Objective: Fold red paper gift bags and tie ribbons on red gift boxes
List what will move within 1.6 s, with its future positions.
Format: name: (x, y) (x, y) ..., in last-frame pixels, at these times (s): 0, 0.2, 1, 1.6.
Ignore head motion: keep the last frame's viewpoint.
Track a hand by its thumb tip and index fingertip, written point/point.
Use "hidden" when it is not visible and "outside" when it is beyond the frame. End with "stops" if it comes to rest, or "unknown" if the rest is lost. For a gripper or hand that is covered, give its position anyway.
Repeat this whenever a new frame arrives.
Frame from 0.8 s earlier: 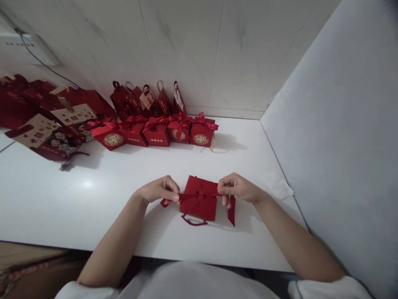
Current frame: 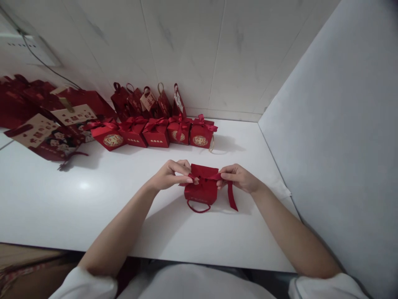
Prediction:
left hand: (193, 181)/(195, 182) (196, 175)/(199, 176) (198, 170)/(199, 172) (202, 172)/(199, 171)
right hand: (220, 176)/(217, 180) (219, 174)/(214, 176) (207, 166)/(204, 170) (203, 170)/(208, 164)

